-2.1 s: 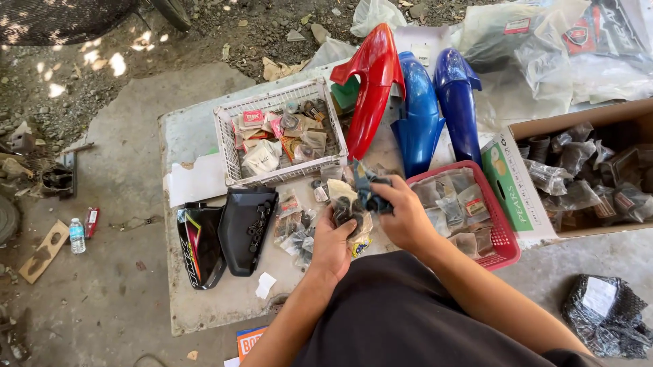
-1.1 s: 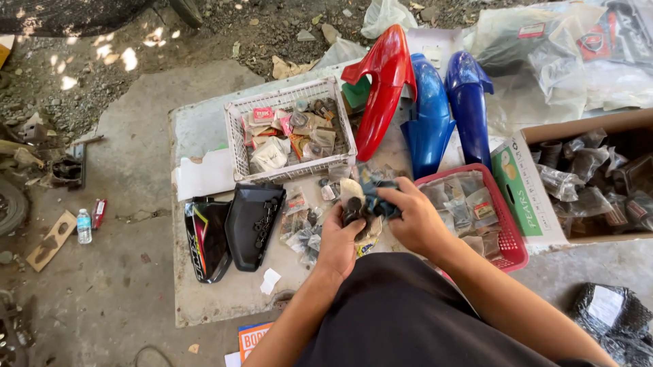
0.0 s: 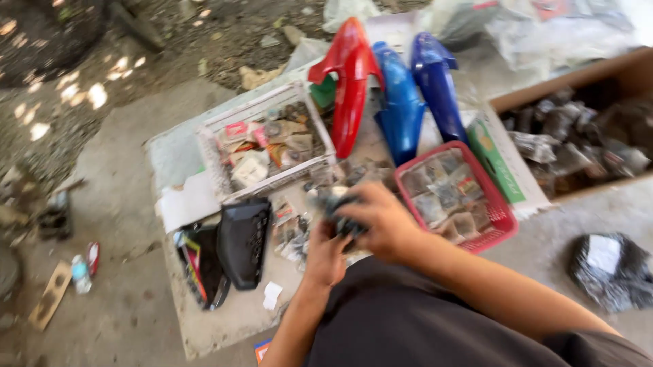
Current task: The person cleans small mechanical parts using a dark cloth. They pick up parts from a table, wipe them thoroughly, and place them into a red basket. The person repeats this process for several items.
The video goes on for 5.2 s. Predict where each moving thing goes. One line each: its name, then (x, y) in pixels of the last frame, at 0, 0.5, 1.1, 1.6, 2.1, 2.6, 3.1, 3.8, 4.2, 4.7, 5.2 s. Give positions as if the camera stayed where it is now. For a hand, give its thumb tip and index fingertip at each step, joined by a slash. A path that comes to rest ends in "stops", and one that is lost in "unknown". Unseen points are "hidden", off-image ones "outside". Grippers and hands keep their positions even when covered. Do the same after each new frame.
dark blue-grey cloth: (345, 214) (421, 240) (534, 279) (493, 270) (502, 244) hidden hidden (355, 243) (339, 256) (335, 253) (305, 232)
small plastic bag of dark ring parts: (332, 209) (374, 223) (508, 238) (495, 241) (489, 231) (486, 234) stops
left hand: (351, 241)/(340, 211) (375, 220)/(374, 210) (498, 227)/(495, 221) (447, 251)/(439, 246) (483, 240)/(473, 233) (494, 236)/(482, 232) (467, 224)/(461, 223) (339, 235)/(336, 233) (318, 238)/(318, 237) (308, 242)/(308, 239) (302, 217)/(309, 217)
right hand: (350, 234)/(340, 212) (422, 227)/(415, 230) (530, 256)/(530, 258) (498, 253)/(497, 255) (507, 244)/(500, 242) (480, 250)/(476, 248) (465, 236)/(460, 234) (351, 233)/(350, 235) (326, 241)/(331, 237) (329, 244)/(334, 241) (302, 243)/(301, 242)

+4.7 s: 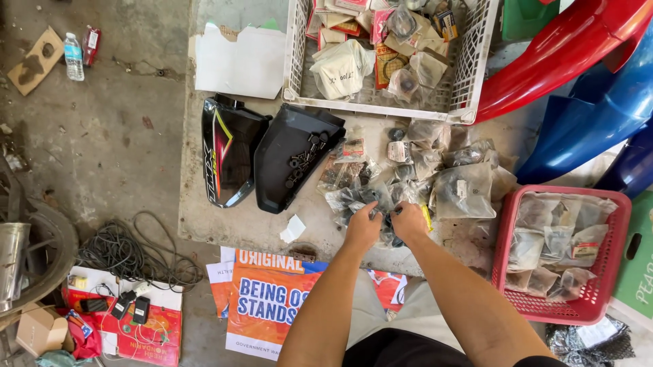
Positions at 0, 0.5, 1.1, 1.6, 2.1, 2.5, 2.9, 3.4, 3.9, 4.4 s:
dark blue-grey cloth: (394, 226) (420, 266) outside outside outside outside outside outside hidden outside
dusty clear plastic bag of dark parts: (377, 199) (403, 225) (571, 281) (606, 318) outside outside (575, 297) outside outside outside
left hand: (379, 217)/(376, 205) (411, 217)/(414, 214) (532, 268)/(607, 249) (594, 309)/(646, 266) (582, 328)/(625, 333) (594, 316)/outside (549, 257)/(649, 252) (648, 351)/outside (633, 360)/outside (609, 345)/outside
right hand: (392, 214)/(398, 210) (410, 280)/(407, 275) outside outside outside outside outside outside unknown

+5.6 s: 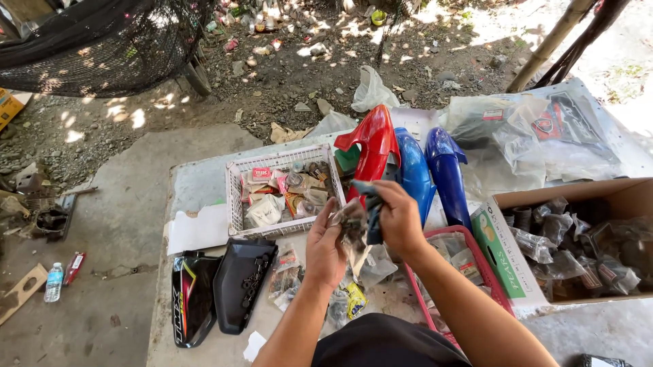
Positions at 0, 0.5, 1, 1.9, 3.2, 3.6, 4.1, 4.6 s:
dark blue-grey cloth: (370, 207) (376, 211) (375, 214) (350, 249) (362, 240) (378, 183) (381, 191) (325, 226)
dusty clear plastic bag of dark parts: (352, 229) (347, 237) (353, 241) hidden (333, 236) (341, 229) (341, 228) (324, 210)
left hand: (339, 224)/(332, 198) (333, 216)/(346, 217) (343, 224)/(347, 209) (343, 233)/(338, 197) (306, 220)/(332, 214) (319, 214)/(342, 205) (317, 210)/(344, 203) (316, 213)/(331, 197)
right hand: (384, 199)/(362, 189) (389, 200)/(369, 196) (384, 198)/(366, 198) (339, 213)/(349, 221) (342, 249)/(338, 218) (369, 208)/(374, 174) (385, 214)/(379, 190) (336, 248)/(328, 222)

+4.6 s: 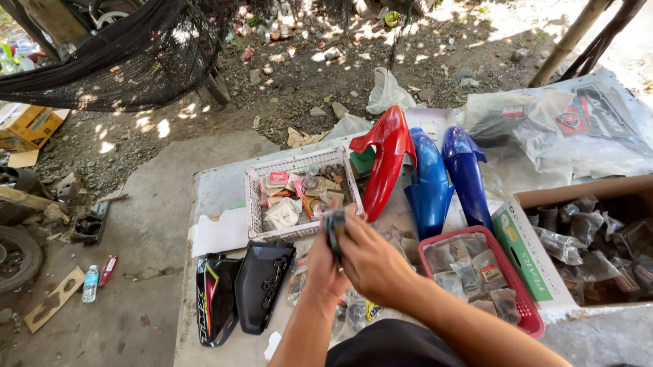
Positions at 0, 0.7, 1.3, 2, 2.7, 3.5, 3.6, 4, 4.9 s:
dark blue-grey cloth: (335, 232) (360, 257) (350, 242) (362, 239) (363, 241) (377, 207) (376, 211) (344, 252) (370, 211)
dusty clear plastic bag of dark parts: (335, 216) (345, 240) (356, 233) (347, 242) (353, 239) (354, 250) (350, 254) (321, 234) (324, 226)
left hand: (327, 220)/(342, 204) (329, 228)/(354, 222) (339, 229)/(355, 215) (351, 232)/(352, 226) (345, 231)/(354, 227) (336, 235)/(352, 230) (329, 232)/(349, 224) (299, 224)/(323, 208) (292, 218)/(316, 197)
right hand: (346, 254)/(338, 228) (373, 268)/(360, 257) (360, 250)/(350, 223) (385, 240)/(365, 223) (376, 237)/(354, 221) (381, 218)/(364, 207) (376, 220)/(361, 200) (361, 267)/(337, 255) (374, 227)/(361, 214)

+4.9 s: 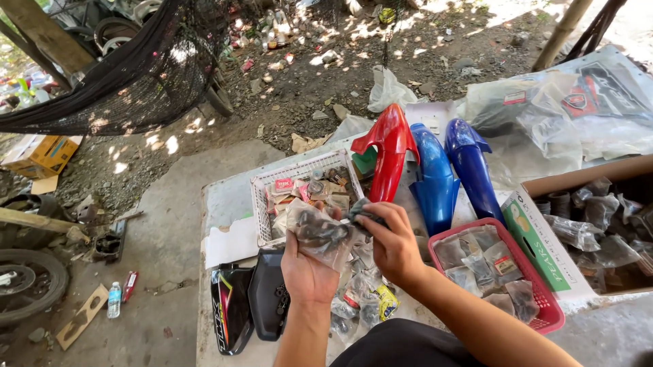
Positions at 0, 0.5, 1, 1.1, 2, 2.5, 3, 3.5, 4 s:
dark blue-grey cloth: (365, 216) (345, 232) (375, 266) (378, 267) (378, 267) (378, 269) (382, 259) (384, 257) (379, 267)
dusty clear plastic bag of dark parts: (321, 234) (322, 238) (331, 234) (333, 235) (337, 237) (334, 236) (336, 237) (341, 233) (336, 243)
left hand: (289, 228)/(311, 206) (323, 235)/(323, 219) (348, 246)/(335, 223) (350, 247)/(341, 231) (364, 254)/(348, 233) (361, 251)/(343, 236) (359, 251)/(345, 236) (353, 251)/(337, 235) (295, 240)/(329, 222)
right hand: (371, 232)/(356, 221) (367, 249)/(346, 230) (362, 246)/(358, 244) (365, 245)/(359, 244) (361, 244)/(358, 241) (360, 252)/(359, 242) (368, 244)/(372, 233) (374, 242)/(378, 233) (366, 249)/(369, 240)

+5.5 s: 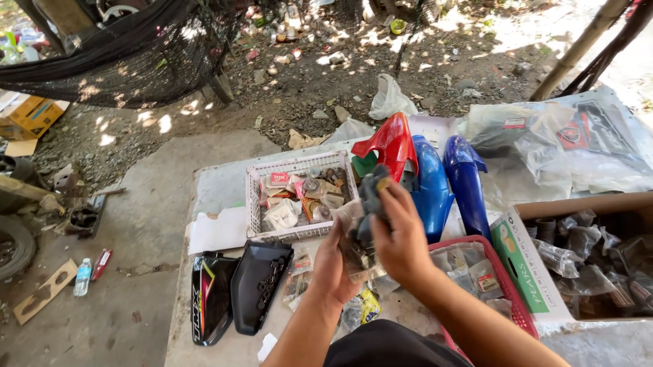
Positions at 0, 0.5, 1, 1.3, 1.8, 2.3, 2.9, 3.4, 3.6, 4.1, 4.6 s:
dark blue-grey cloth: (371, 204) (354, 220) (356, 250) (354, 240) (348, 258) (353, 237) (360, 246) (365, 242) (364, 281) (368, 224) (385, 255)
dusty clear plastic bag of dark parts: (356, 242) (360, 261) (353, 230) (358, 225) (356, 233) (355, 220) (366, 254) (360, 236) (356, 246) (362, 260) (348, 231)
left hand: (337, 216)/(362, 203) (338, 220)/(358, 216) (334, 219)/(358, 217) (339, 223)/(362, 223) (335, 224)/(354, 211) (337, 219)/(357, 206) (344, 225)/(368, 220) (343, 226)/(366, 221) (332, 227)/(357, 216) (340, 224)/(361, 232) (315, 226)/(348, 213)
right hand: (372, 226)/(368, 195) (374, 241)/(356, 217) (379, 272)/(353, 257) (371, 253)/(351, 238) (369, 276)/(348, 271) (353, 261)/(349, 242) (370, 252)/(361, 240) (365, 265)/(354, 246) (380, 281)/(360, 280) (377, 228)/(361, 215) (394, 252)/(377, 237)

